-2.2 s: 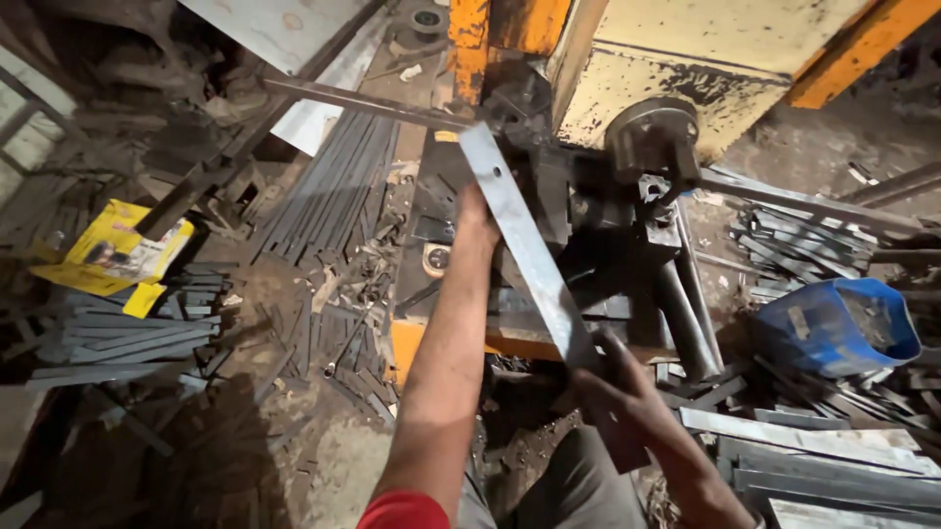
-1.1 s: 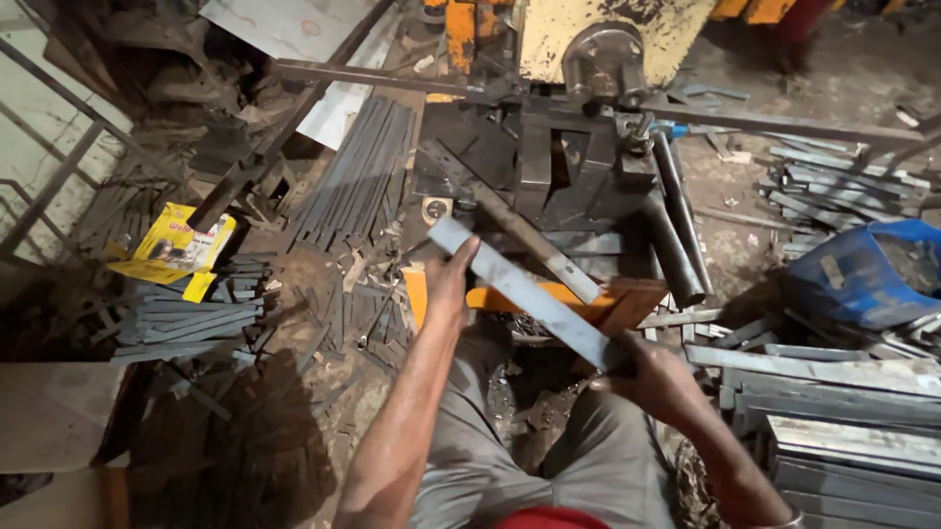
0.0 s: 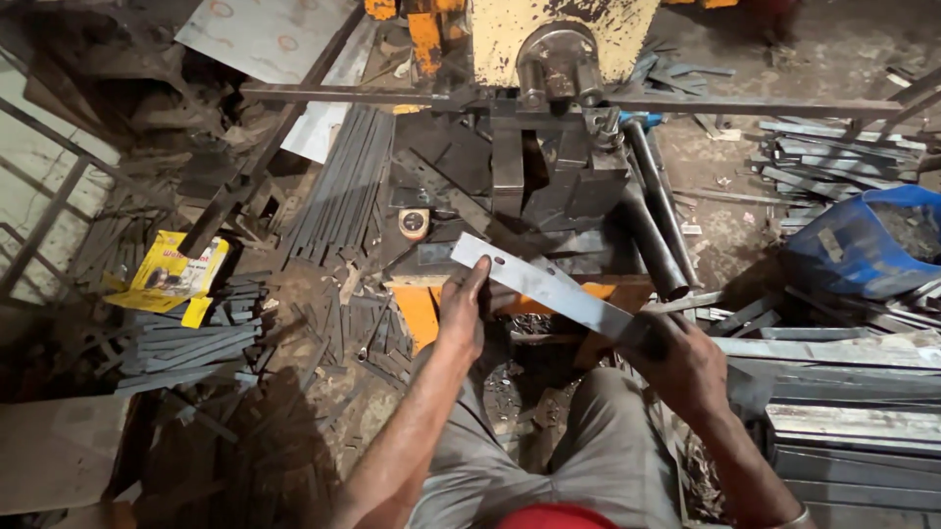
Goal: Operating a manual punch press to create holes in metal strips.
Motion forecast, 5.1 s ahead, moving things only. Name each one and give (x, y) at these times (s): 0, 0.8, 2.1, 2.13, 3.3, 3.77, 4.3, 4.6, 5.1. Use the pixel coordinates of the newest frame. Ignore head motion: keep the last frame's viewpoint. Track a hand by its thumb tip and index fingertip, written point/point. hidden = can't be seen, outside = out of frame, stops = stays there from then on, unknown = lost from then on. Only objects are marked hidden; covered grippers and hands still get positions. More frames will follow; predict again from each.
shiny punched metal strip: (566, 298) (549, 324) (594, 262) (593, 260) (583, 273) (561, 268) (529, 261) (503, 272) (464, 284)
mottled grey punched metal strip: (507, 248) (507, 248) (507, 248) (507, 248) (507, 248) (507, 248) (460, 286) (396, 319) (392, 313)
rusty brown flat metal bar: (478, 215) (478, 215) (482, 217) (480, 216) (439, 164) stops
left hand: (482, 260)/(491, 261) (460, 293)/(478, 294) (566, 274)/(572, 276) (564, 271)/(571, 273) (454, 197)/(435, 210) (449, 286)/(417, 250) (425, 288)/(418, 283) (349, 307)/(360, 302) (319, 303)/(359, 285)
right hand: (621, 350)/(641, 315) (603, 371)/(620, 333) (634, 350)/(654, 336) (636, 351)/(655, 336) (631, 357)/(655, 334) (616, 346)/(635, 328) (589, 329)/(613, 300) (568, 317)/(585, 272) (520, 302)/(519, 264)

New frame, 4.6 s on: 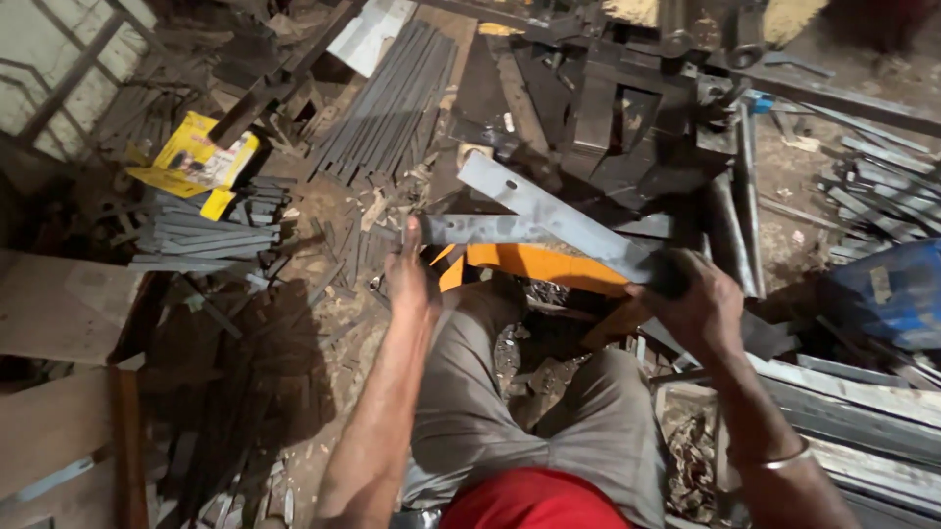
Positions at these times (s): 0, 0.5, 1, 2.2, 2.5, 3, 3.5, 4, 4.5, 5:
shiny punched metal strip: (573, 228) (530, 229) (528, 236) (512, 83) (566, 100) (604, 103) (596, 107) (582, 97) stops
mottled grey punched metal strip: (515, 229) (513, 222) (521, 247) (539, 93) (583, 105) (630, 105) (646, 110) (639, 99) stops
left hand: (411, 221)/(419, 219) (384, 208)/(423, 201) (388, 218)/(407, 204) (550, 104)/(538, 118) (597, 123)/(588, 156) (622, 140)/(612, 153) (625, 165)/(607, 161) (617, 164)/(600, 171) (592, 183)/(565, 162) (592, 183)/(565, 163)
right hand: (629, 291)/(660, 251) (580, 264)/(590, 225) (581, 268)/(578, 220) (749, 135)/(663, 96) (553, 238)/(571, 217) (551, 222)/(577, 197) (551, 225)/(585, 206) (552, 224)/(585, 210) stops

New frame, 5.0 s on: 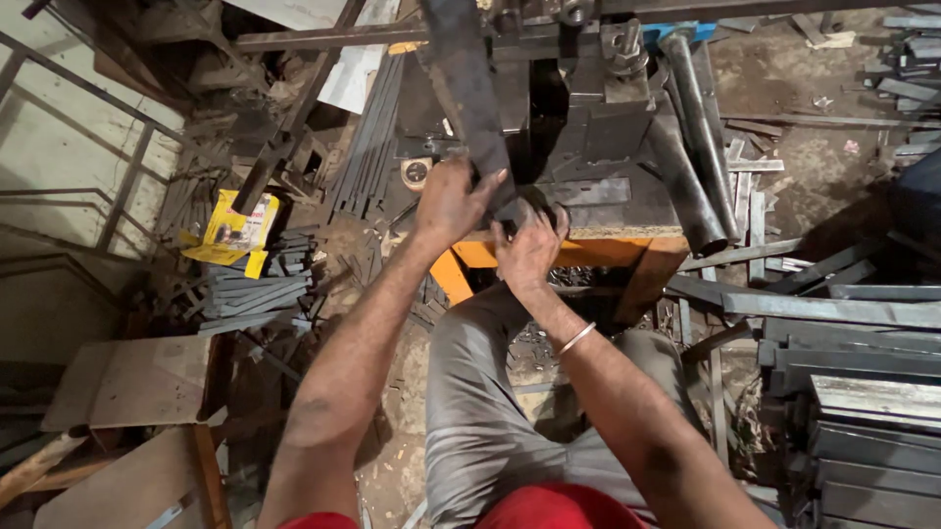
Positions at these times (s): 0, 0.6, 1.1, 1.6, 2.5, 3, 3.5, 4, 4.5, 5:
shiny punched metal strip: (470, 91) (321, 244) (306, 283) (291, 324) (291, 322) (291, 334) (296, 327) (298, 323) (309, 317) (340, 181)
mottled grey punched metal strip: (470, 94) (321, 244) (305, 281) (290, 319) (290, 318) (291, 330) (296, 322) (297, 319) (308, 308) (340, 181)
left hand: (503, 174)/(475, 161) (412, 258)/(411, 242) (377, 297)/(396, 272) (393, 328)/(397, 317) (408, 315)/(419, 341) (399, 328)/(406, 337) (393, 324)/(401, 313) (403, 323)/(411, 329) (416, 316)/(421, 308) (476, 231)/(451, 263)
right hand: (494, 226)/(521, 201) (531, 301)/(552, 253) (529, 337)/(554, 283) (538, 320)/(551, 278) (529, 326)/(543, 265) (529, 323)/(543, 264) (529, 325)/(546, 269) (528, 331)/(550, 268) (527, 330)/(556, 276) (520, 278)/(546, 230)

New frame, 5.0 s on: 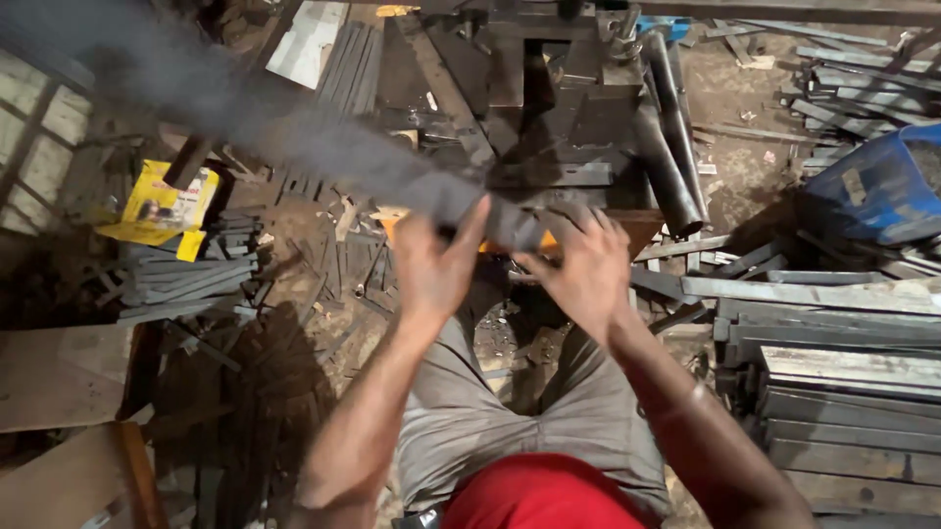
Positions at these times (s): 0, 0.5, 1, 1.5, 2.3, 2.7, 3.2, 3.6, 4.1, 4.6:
shiny punched metal strip: (346, 151) (507, 61) (503, 77) (506, 74) (486, 67) (344, 182) (362, 215) (369, 230) (330, 279) (328, 250)
mottled grey punched metal strip: (346, 151) (507, 61) (498, 76) (502, 73) (486, 67) (344, 182) (362, 215) (368, 226) (330, 275) (328, 250)
left hand: (483, 207)/(455, 239) (523, 156)/(498, 151) (514, 163)/(509, 124) (513, 162)/(511, 132) (520, 153)/(491, 172) (426, 215)/(423, 210) (408, 232)/(422, 225) (402, 242)/(423, 226) (407, 283)/(429, 265) (441, 279)/(423, 258)
right hand: (517, 257)/(544, 211) (501, 208)/(518, 187) (501, 207)/(524, 178) (499, 206)/(520, 177) (507, 215)/(521, 186) (535, 287)/(562, 234) (549, 296)/(575, 255) (551, 306)/(582, 268) (558, 315)/(590, 254) (557, 306)/(591, 246)

